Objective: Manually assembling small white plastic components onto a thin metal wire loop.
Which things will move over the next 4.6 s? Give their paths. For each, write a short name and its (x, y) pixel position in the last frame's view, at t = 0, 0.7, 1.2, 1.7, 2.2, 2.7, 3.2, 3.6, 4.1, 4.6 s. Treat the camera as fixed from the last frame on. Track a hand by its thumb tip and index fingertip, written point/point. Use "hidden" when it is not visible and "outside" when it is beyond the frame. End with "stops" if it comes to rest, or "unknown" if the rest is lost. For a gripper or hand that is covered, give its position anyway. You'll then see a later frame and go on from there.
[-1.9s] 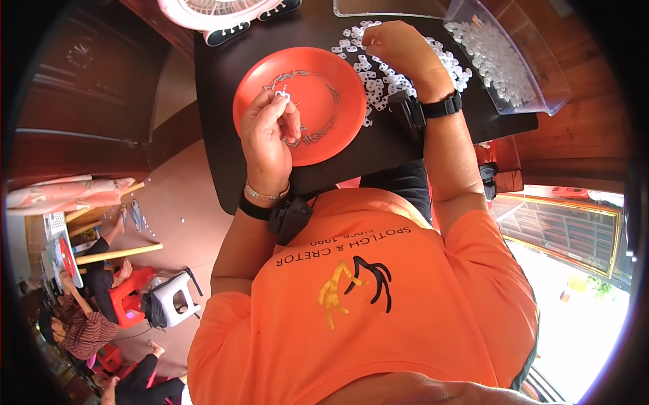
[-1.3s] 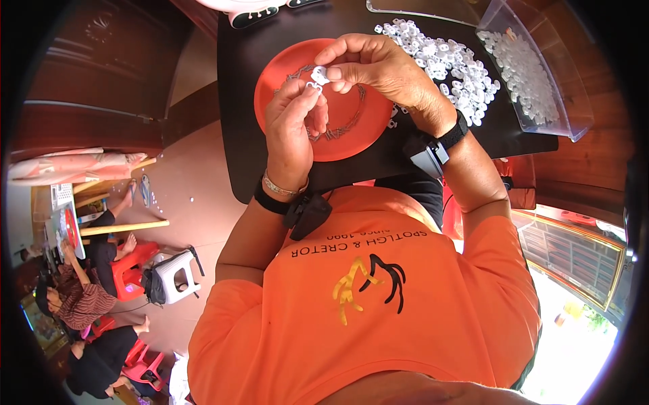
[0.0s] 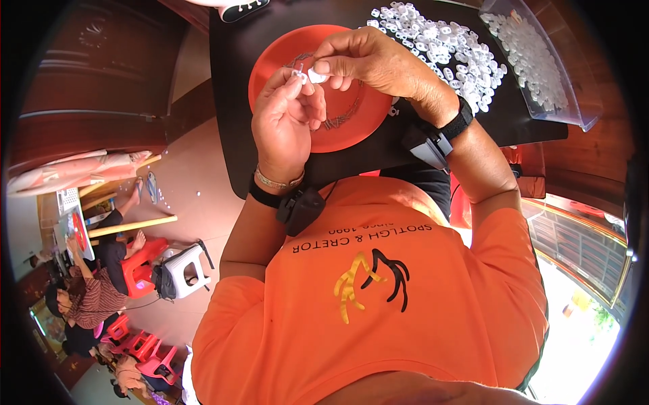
white oval plastic piece: (317, 75) (317, 75) outside hidden hidden hidden hidden hidden hidden hidden
right hand: (317, 67)/(313, 73) (321, 74)/(311, 74) (390, 2)/outside (565, 35)/(566, 26) (394, 175)/(392, 168) unknown

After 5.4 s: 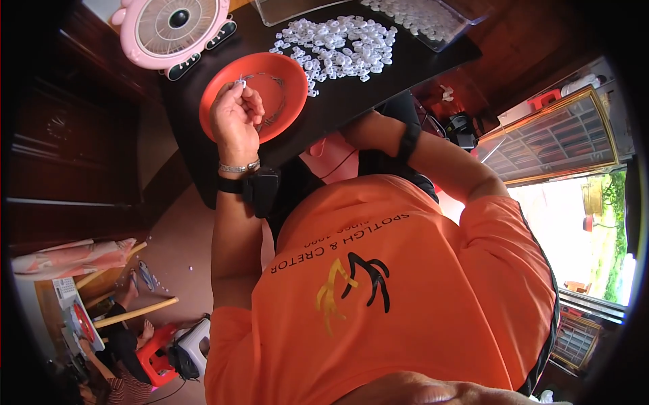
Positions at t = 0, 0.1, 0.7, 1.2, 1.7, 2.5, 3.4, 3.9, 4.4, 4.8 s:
white plastic clip with metal pin: (240, 83) (243, 82) (223, 62) (143, 65) (212, 67) (314, 117) (281, 59) (256, 58) (259, 60) (262, 62)
left hand: (236, 84)/(245, 92) (238, 83)/(247, 90) (210, 67)/(234, 76) (131, 78)/(157, 77) (204, 67)/(216, 76) (310, 115)/(314, 127) (277, 60)/(286, 71) (250, 60)/(264, 65) (246, 62)/(258, 68) (256, 63)/(268, 69)
right hand: (341, 128)/(335, 123) (353, 143)/(349, 137) (448, 110)/(449, 113) (465, 200)/(462, 195) (390, 65)/(386, 59) (340, 45)/(336, 40) (325, 50)/(324, 47) (271, 50)/(266, 52) (271, 55)/(256, 52) (272, 55)/(258, 51)

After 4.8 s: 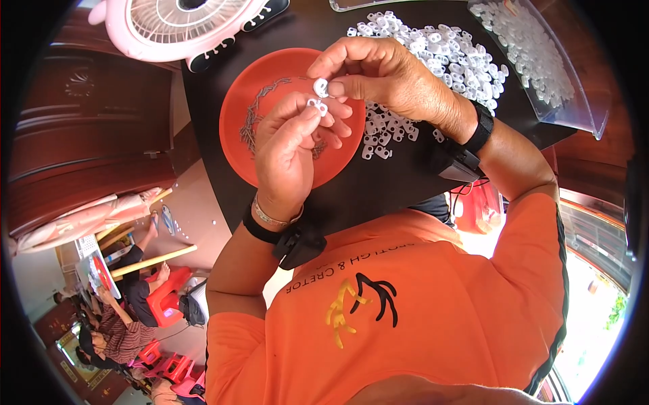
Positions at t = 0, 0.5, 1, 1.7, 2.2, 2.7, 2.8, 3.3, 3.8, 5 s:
white plastic clip with metal pin: (317, 106) (329, 113) (311, 103) (313, 104) (314, 105) (315, 104) (314, 102) (316, 109) (322, 104) (330, 105)
white oval plastic piece: (321, 87) (326, 96) (324, 75) (320, 86) (322, 87) (317, 95) (315, 95) (315, 103) (325, 100) (331, 103)
left hand: (309, 110)/(326, 120) (324, 116)/(339, 118) (304, 105)/(320, 118) (309, 104)/(315, 124) (310, 106)/(316, 126) (308, 104)/(321, 121) (308, 105)/(321, 120) (306, 103)/(324, 111) (305, 100)/(327, 104) (317, 102)/(328, 115)
right hand: (334, 91)/(312, 79) (337, 99)/(322, 91) (334, 79)/(328, 72) (332, 88)/(320, 79) (331, 86)/(322, 82) (329, 101)/(320, 92) (328, 105)/(319, 94) (330, 121)/(319, 100) (332, 115)/(321, 92) (333, 119)/(325, 99)

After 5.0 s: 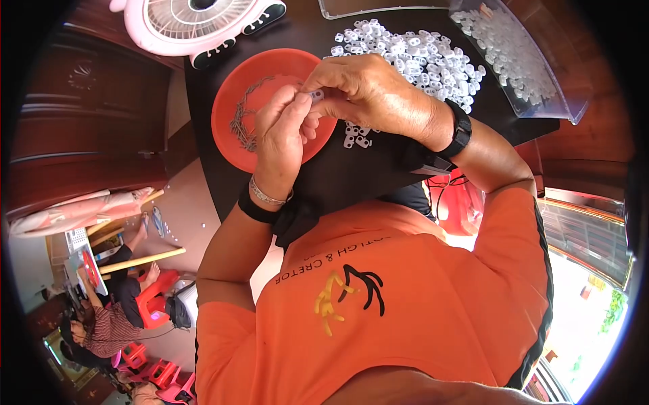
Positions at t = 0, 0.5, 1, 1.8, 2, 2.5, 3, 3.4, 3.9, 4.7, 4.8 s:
small white plastic clip: hidden hidden hidden hidden hidden hidden hidden hidden (320, 74) (285, 85) (287, 87)
left hand: (303, 94)/(313, 107) (302, 97)/(312, 117) (295, 93)/(311, 104) (307, 97)/(319, 111) (305, 96)/(317, 110) (309, 96)/(318, 110) (309, 94)/(318, 108) (309, 93)/(320, 107) (309, 91)/(320, 98) (281, 85)/(294, 101) (282, 86)/(294, 102)

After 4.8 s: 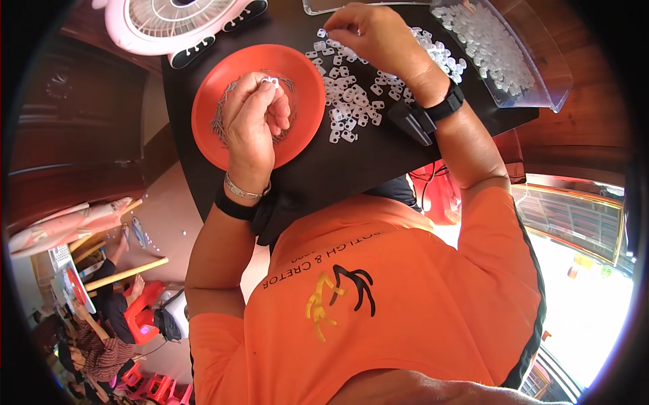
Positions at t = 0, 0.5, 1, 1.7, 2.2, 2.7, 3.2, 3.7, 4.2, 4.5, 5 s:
small white plastic clip: (271, 82) (235, 74) (244, 74) (255, 76) (299, 91) (280, 85) (283, 85) (306, 99) (284, 89) (285, 87) (292, 92)
red plate of metal pins: (259, 107) (261, 106) (291, 94) stops
left hand: (266, 82)/(279, 97) (227, 74)/(243, 83) (238, 76)/(251, 85) (248, 76)/(261, 85) (299, 94)/(304, 102) (270, 86)/(288, 90) (273, 86)/(289, 91) (300, 99)/(303, 105) (271, 89)/(287, 94) (279, 87)/(289, 92) (284, 90)/(296, 100)
right hand: (330, 32)/(332, 25) (310, 91)/(303, 82) (308, 112)/(300, 104) (300, 90)/(306, 83) (296, 78)/(302, 83) (294, 79)/(297, 88) (299, 86)/(297, 83) (296, 79)/(303, 81) (294, 87)/(299, 88) (297, 75)/(299, 78) (299, 87)/(299, 89)

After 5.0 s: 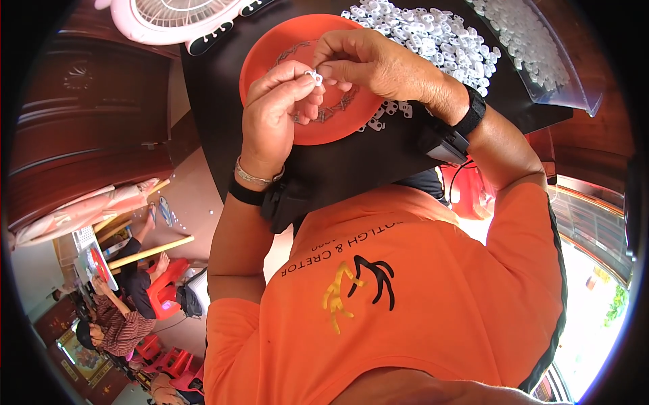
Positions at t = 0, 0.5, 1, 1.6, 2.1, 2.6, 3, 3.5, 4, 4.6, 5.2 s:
small white plastic clip: (314, 78) (303, 77) (311, 76) (293, 67) (294, 69) (308, 74) (309, 78) (317, 83) (320, 84) (326, 86) (312, 77)
left hand: (305, 76)/(319, 87) (295, 77)/(309, 87) (303, 76)/(317, 85) (282, 68)/(298, 76) (283, 69)/(298, 77) (298, 72)/(310, 85) (304, 76)/(310, 92) (314, 82)/(314, 99) (316, 84)/(317, 101) (325, 84)/(319, 106) (307, 76)/(312, 93)
right hand: (322, 73)/(323, 75) (316, 73)/(321, 71) (316, 71)/(323, 72) (321, 61)/(320, 65) (319, 72)/(313, 66) (326, 79)/(323, 72) (325, 59)/(331, 72) (327, 71)/(340, 82) (330, 75)/(340, 86) (327, 79)/(339, 89) (345, 20)/(350, 24)

